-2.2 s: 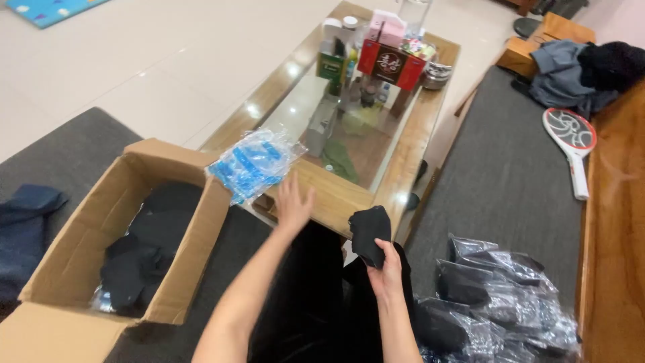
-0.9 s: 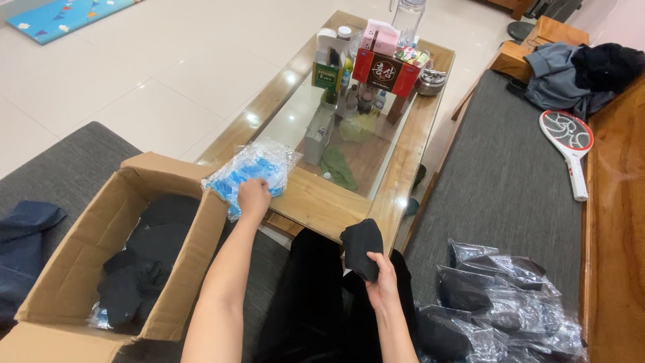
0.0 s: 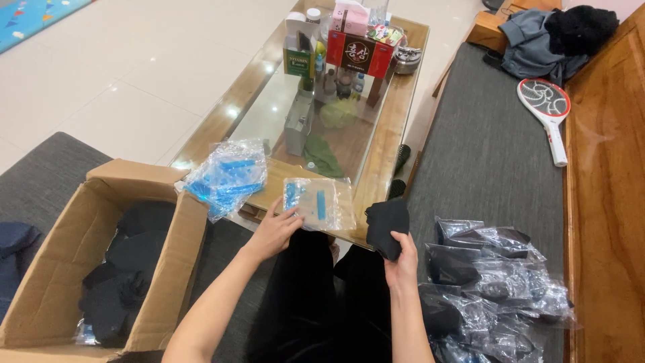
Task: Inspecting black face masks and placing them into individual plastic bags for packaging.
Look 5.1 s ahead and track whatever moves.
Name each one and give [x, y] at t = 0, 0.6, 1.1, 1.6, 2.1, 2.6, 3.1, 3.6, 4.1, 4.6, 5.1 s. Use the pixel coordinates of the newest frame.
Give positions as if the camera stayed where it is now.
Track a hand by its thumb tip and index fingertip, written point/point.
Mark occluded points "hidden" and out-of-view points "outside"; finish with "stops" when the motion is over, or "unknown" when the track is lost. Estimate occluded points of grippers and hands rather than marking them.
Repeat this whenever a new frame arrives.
folded bundle of black face masks: [387, 227] [373, 228] [364, 232] [363, 232] [361, 241] [368, 234] [357, 245] [357, 231] [352, 250] [323, 240] [344, 226]
clear plastic bag with blue print: [319, 203] [325, 200] [326, 210] [323, 210] [335, 198] [352, 203] [342, 211] [348, 223] [348, 247] [335, 240] [350, 225]
left hand: [290, 227]/[297, 226] [338, 222]/[341, 213] [338, 226]/[337, 223] [336, 220]/[334, 220] [346, 229]/[346, 228] [354, 250]/[372, 232] [336, 225]/[335, 219] [354, 244]/[350, 235] [334, 240]/[336, 223] [312, 235]/[320, 229] [330, 233]/[323, 214]
right hand: [391, 231]/[397, 220] [374, 229]/[387, 220] [367, 235]/[376, 225] [367, 234]/[382, 229] [360, 241]/[368, 228] [371, 239]/[376, 226] [362, 239]/[364, 234] [370, 229]/[368, 219] [351, 255]/[363, 232] [357, 239]/[378, 217] [341, 243]/[355, 224]

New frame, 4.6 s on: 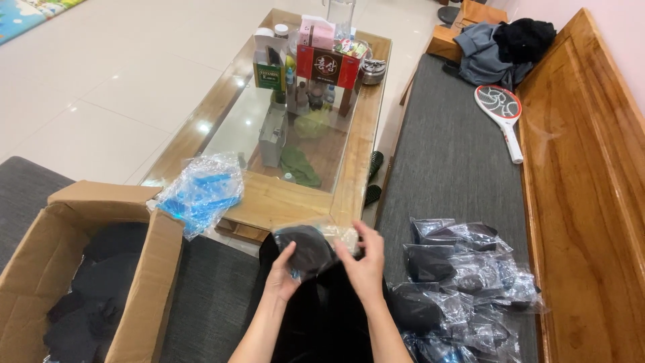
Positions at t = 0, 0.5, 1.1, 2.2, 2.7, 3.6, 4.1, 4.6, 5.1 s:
folded bundle of black face masks: [304, 250] [324, 235] [336, 222] [385, 225] [418, 268] [441, 278] [427, 275] stops
clear plastic bag with blue print: [315, 248] [330, 233] [337, 219] [397, 221] [431, 266] [469, 279] [447, 274] stops
left hand: [293, 246]/[301, 240] [311, 243]/[302, 224] [336, 244]/[333, 210] [324, 233]/[315, 219] [323, 271]/[324, 267] [318, 270]/[319, 265] [164, 252]/[161, 241] [143, 272]/[123, 262] [131, 269]/[105, 260]
right hand: [337, 246]/[355, 222] [322, 251]/[334, 232] [330, 241]/[346, 209] [380, 233]/[398, 226] [410, 270]/[420, 273] [437, 282]/[475, 291] [384, 255]/[391, 247] [347, 260]/[354, 243] [346, 259]/[356, 243]

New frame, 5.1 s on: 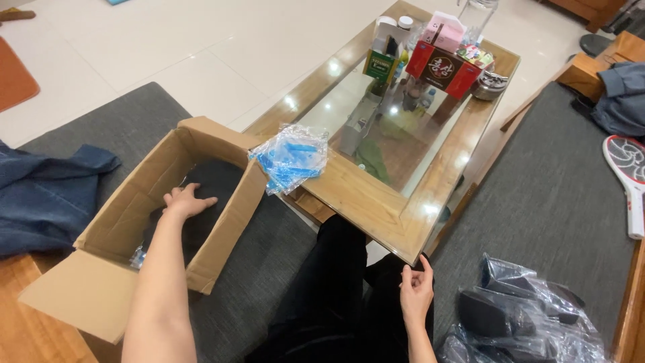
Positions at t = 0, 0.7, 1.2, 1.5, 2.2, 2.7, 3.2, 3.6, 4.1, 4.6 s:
stack of black face masks: [192, 217] [200, 209] [200, 203] [199, 196] [393, 238] [403, 236] [404, 232] [408, 235] [407, 238] [410, 224]
left hand: [215, 202]/[197, 186] [201, 213]/[189, 189] [200, 208]/[182, 190] [199, 201]/[179, 177] [369, 239]/[392, 215] [388, 242]/[403, 217] [388, 237]/[407, 212] [393, 243]/[410, 214] [390, 243]/[409, 219] [384, 245]/[351, 219]
right hand: [406, 269]/[422, 257] [406, 273]/[421, 260] [407, 275]/[422, 261] [407, 277]/[421, 262] [386, 249]/[412, 213] [392, 245]/[398, 233] [392, 242]/[402, 226] [393, 243]/[404, 228] [397, 246]/[404, 234] [409, 241]/[411, 229]

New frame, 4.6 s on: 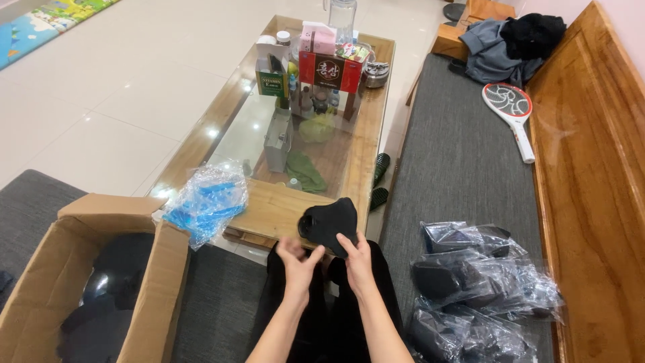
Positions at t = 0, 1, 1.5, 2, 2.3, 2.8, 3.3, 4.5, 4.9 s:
stack of black face masks: [330, 224] [306, 240] [303, 243] [281, 247] [295, 246] [302, 244] [305, 243] [304, 250] [295, 250]
black face mask: hidden hidden [321, 234] [342, 226] stops
left hand: [321, 250]/[285, 238] [318, 249]/[317, 244] [317, 251]/[317, 245] [290, 254]/[287, 247] [304, 255]/[300, 247] [311, 253]/[311, 247] [311, 249]/[316, 246] [317, 259]/[315, 253] [310, 255]/[312, 252]
right hand: [340, 238]/[340, 226] [330, 253]/[333, 236] [330, 253]/[330, 247] [355, 237]/[357, 238] [357, 239]/[361, 239] [357, 240]/[362, 232] [356, 239]/[361, 232] [325, 251]/[330, 244] [323, 254]/[324, 246]

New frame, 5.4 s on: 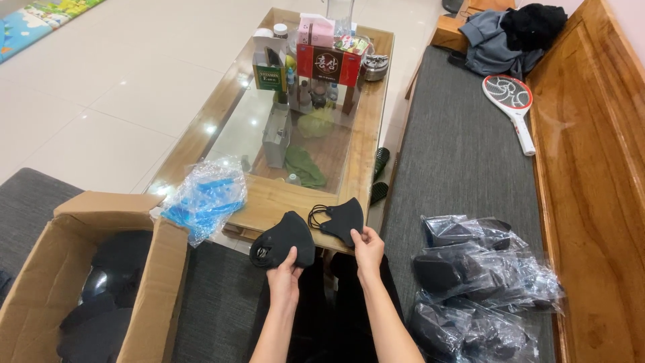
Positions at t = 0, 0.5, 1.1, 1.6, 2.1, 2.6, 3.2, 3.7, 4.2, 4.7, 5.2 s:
stack of black face masks: [283, 243] [292, 244] [295, 242] [298, 246] [304, 247] [314, 251] [287, 247] [284, 244] [285, 244] [289, 246] [292, 246]
black face mask: hidden hidden hidden hidden hidden hidden [306, 242] [325, 218] [342, 222] stops
left hand: [292, 251]/[291, 247] [301, 253]/[299, 248] [302, 249]/[304, 244] [306, 252]/[307, 248] [312, 254]/[312, 249] [324, 263]/[320, 254] [301, 252]/[300, 248] [293, 251]/[290, 245] [294, 252]/[291, 247] [297, 253]/[296, 249] [299, 252]/[298, 247]
right hand: [354, 232]/[355, 228] [353, 237]/[365, 220] [352, 237]/[359, 224] [352, 237]/[358, 225] [343, 230]/[344, 222] [333, 239]/[338, 226] [314, 256]/[318, 244] [340, 237]/[341, 233] [356, 237]/[362, 229] stops

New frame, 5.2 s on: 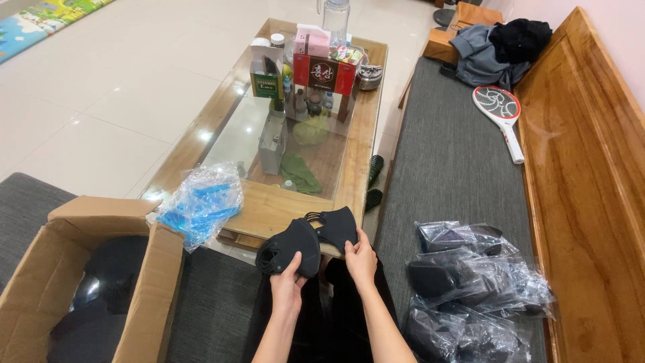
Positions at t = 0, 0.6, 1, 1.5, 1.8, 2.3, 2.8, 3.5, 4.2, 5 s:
stack of black face masks: [289, 250] [293, 249] [313, 258] [293, 256] [288, 251] [276, 250] [283, 250] [290, 250] [307, 254] [313, 260]
black face mask: hidden hidden hidden [315, 252] [304, 246] [337, 224] [336, 228] [336, 227] [336, 221] [336, 221]
left hand: [296, 256]/[295, 251] [300, 253]/[301, 249] [322, 267]/[318, 259] [310, 261]/[309, 259] [304, 259]/[305, 253] [284, 258]/[285, 255] [291, 259]/[291, 255] [294, 257]/[297, 253] [309, 263]/[311, 261] [318, 269]/[318, 267]
right hand: [349, 244]/[359, 230] [351, 241]/[359, 226] [333, 239]/[337, 229] [323, 253]/[326, 249] [318, 256]/[321, 249] [348, 237]/[350, 236] [349, 241]/[358, 230] [346, 241]/[356, 229] [340, 234]/[339, 231] [330, 245]/[334, 242]

